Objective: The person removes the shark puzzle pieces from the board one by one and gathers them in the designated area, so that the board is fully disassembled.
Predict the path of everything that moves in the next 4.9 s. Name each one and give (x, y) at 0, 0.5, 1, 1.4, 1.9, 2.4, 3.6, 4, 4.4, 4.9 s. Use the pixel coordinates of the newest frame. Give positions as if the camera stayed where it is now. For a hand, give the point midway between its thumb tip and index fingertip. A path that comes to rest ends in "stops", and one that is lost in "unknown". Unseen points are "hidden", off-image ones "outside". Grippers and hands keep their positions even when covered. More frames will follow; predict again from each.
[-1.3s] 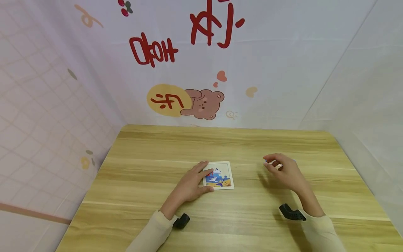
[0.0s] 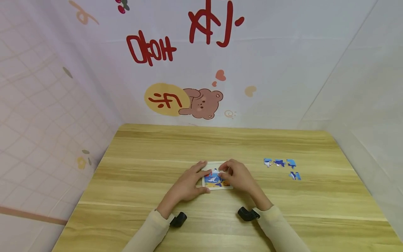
light blue and white puzzle piece: (216, 175) (216, 175) (216, 175) (216, 175) (216, 175) (216, 175) (216, 175) (217, 175) (224, 170) (239, 168)
right hand: (220, 174) (219, 175) (219, 175) (219, 175) (219, 173) (218, 175) (218, 172) (219, 171) (227, 168) (241, 167)

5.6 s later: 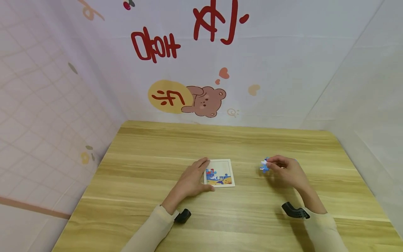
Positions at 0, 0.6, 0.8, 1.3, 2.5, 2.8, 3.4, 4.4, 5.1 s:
light blue and white puzzle piece: (264, 165) (284, 170) (285, 172) stops
right hand: (268, 165) (288, 169) (289, 170) (288, 171) (293, 162) (280, 160) (248, 162) (214, 173) (214, 173)

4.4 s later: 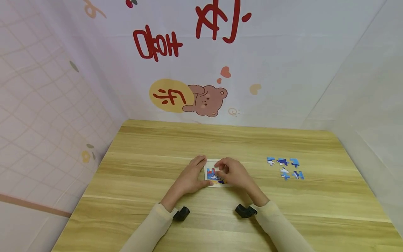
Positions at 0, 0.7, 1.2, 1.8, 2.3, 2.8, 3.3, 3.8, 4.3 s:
blue and red puzzle piece: (212, 173) (211, 172) (212, 171) (230, 169) (248, 166) (266, 169) (271, 171) (273, 173) (273, 174)
right hand: (215, 172) (215, 172) (215, 171) (233, 167) (252, 165) (270, 169) (275, 171) (277, 172) (278, 173)

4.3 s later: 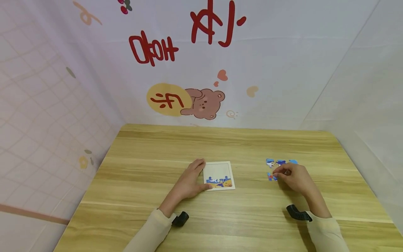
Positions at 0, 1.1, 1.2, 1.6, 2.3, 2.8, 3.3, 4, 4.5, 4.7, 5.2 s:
yellow and blue corner puzzle piece: (228, 183) (228, 183) (228, 183) (228, 183) (228, 184) (227, 183) (227, 182) (227, 182) (232, 183) (239, 182) (259, 177)
right hand: (277, 175) (256, 169) (252, 171) (234, 178) (228, 185) (228, 184) (226, 182) (226, 183) (234, 183) (241, 182) (263, 177)

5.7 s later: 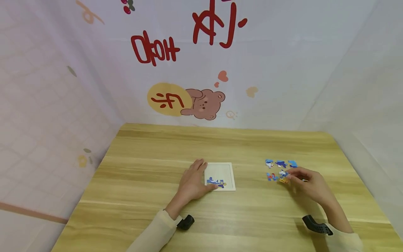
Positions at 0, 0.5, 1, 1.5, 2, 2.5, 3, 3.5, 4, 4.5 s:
yellow and blue corner puzzle piece: (285, 178) (300, 189) stops
right hand: (289, 176) (305, 186) (303, 187) (304, 187) (300, 178) (279, 171) (247, 175) (228, 181) (223, 186) (224, 185)

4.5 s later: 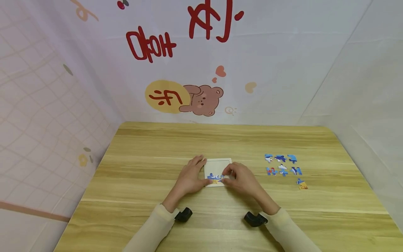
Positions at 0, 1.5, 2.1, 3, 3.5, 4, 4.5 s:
dark blue and yellow edge puzzle piece: (220, 178) (238, 176) (260, 173) (285, 182) (288, 184) stops
right hand: (223, 180) (241, 177) (266, 174) (290, 182) (291, 183) (291, 180) (278, 173)

